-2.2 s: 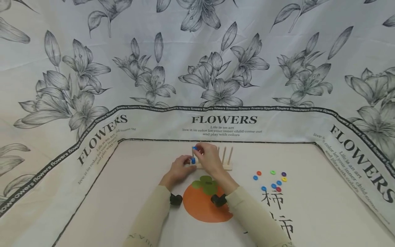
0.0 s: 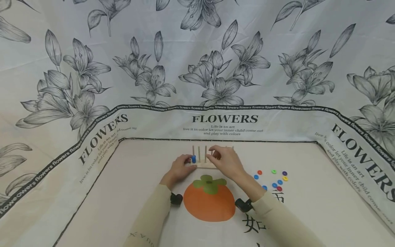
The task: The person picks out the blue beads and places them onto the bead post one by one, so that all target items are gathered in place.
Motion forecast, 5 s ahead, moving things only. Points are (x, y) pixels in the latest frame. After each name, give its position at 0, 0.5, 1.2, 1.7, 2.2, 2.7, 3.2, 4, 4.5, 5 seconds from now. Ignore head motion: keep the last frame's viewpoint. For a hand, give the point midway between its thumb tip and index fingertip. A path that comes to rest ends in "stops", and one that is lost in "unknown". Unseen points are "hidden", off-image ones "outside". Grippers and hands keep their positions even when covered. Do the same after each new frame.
blue ring bead: (256, 177) (256, 177) (256, 177) (256, 177) (257, 176) (257, 175) (254, 170) (234, 163) (223, 160) (208, 158)
right hand: (213, 153) (238, 160) (260, 167) (263, 175) (261, 175) (261, 176) (258, 171) (239, 165) (227, 161) (213, 159)

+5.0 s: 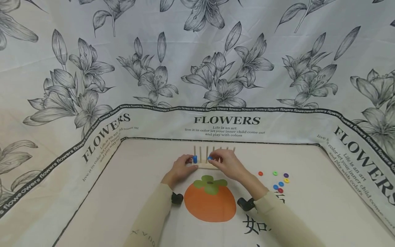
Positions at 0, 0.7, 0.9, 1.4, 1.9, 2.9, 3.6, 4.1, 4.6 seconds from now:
blue ring bead: (209, 158) (199, 150) (196, 147) (195, 145) (194, 146) (195, 155) stops
right hand: (215, 160) (203, 151) (202, 147) (200, 146) (200, 146) (203, 147) (224, 154) (257, 162) (283, 170)

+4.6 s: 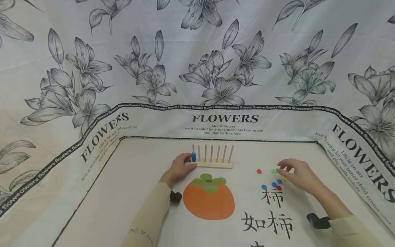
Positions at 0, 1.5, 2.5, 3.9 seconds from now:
blue ring bead: (279, 181) (279, 181) (259, 168) (218, 156)
right hand: (282, 168) (285, 180) (264, 170) (223, 158)

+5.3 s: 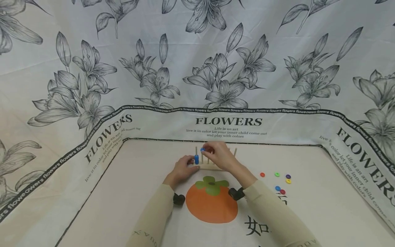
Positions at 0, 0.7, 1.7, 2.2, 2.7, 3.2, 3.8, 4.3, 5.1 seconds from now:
right hand: (207, 151) (202, 147) (202, 147) (210, 150) (227, 157) (253, 166) (277, 179) (283, 187) (281, 184)

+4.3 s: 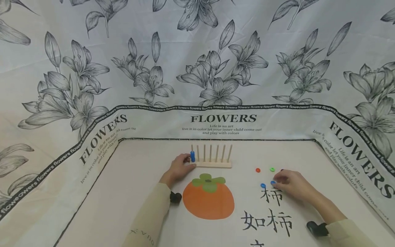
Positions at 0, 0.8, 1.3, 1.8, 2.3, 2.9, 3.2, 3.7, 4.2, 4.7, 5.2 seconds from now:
blue ring bead: (273, 183) (272, 179) (260, 167) (241, 161) (223, 158) (209, 154) (202, 150) (194, 146) (193, 144) (192, 145) (192, 151)
right hand: (278, 182) (276, 179) (264, 169) (246, 162) (228, 160) (213, 155) (207, 151) (199, 146) stops

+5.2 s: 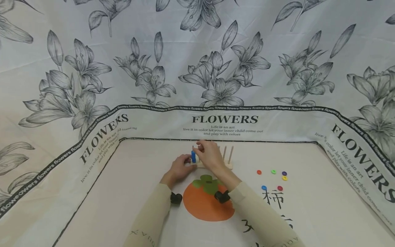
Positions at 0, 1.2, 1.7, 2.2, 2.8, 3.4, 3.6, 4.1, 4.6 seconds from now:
blue ring bead: (264, 187) (264, 187) (264, 187) (264, 187) (264, 187) (257, 178) (250, 174) (232, 166) (213, 159)
right hand: (201, 146) (244, 165) (266, 175) (269, 185) (268, 187) (260, 180) (254, 175) (236, 168) (218, 161)

